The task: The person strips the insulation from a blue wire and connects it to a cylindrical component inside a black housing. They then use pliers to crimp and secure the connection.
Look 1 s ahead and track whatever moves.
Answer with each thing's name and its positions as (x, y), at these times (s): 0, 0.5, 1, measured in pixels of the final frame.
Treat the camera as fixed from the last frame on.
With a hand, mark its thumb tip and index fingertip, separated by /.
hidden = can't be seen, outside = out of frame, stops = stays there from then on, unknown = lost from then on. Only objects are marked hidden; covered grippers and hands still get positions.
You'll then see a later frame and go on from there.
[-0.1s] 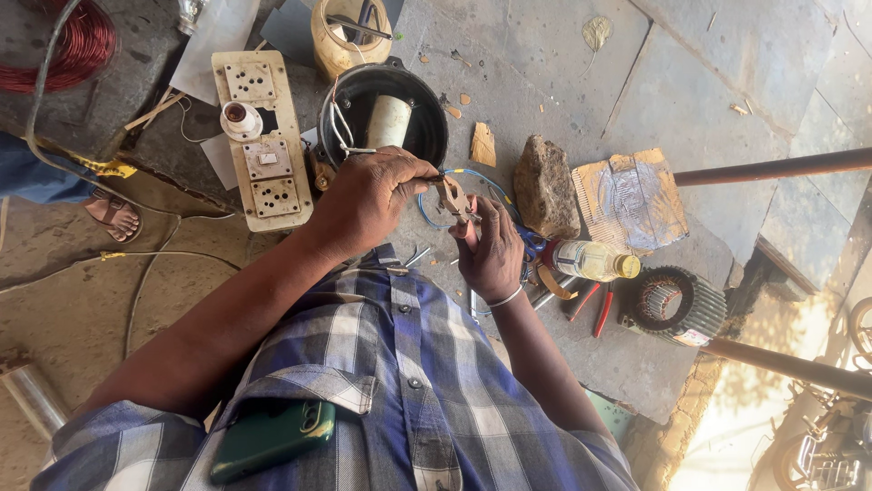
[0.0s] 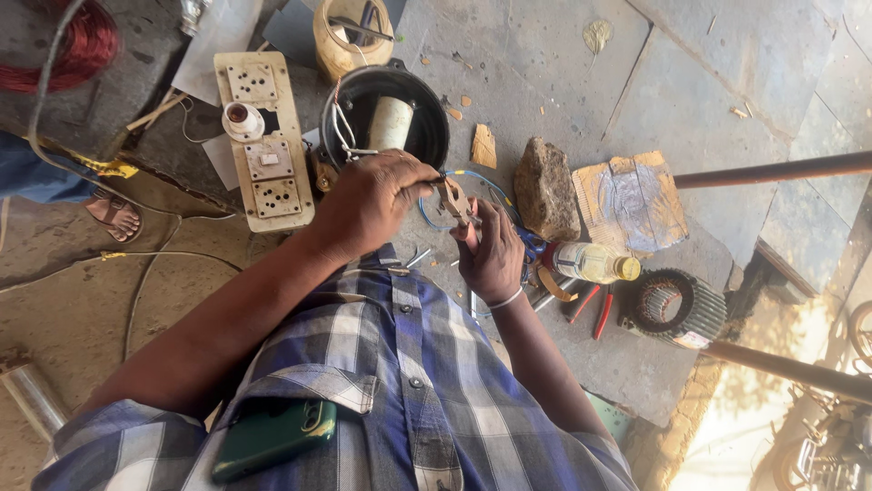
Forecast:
red-handled combination pliers: (461, 210) (502, 217) (468, 217)
left hand: (430, 189)/(434, 172) (393, 208)/(398, 185) (390, 163)/(388, 144)
right hand: (453, 228)/(474, 201) (479, 242)/(510, 196) (464, 275)/(460, 235)

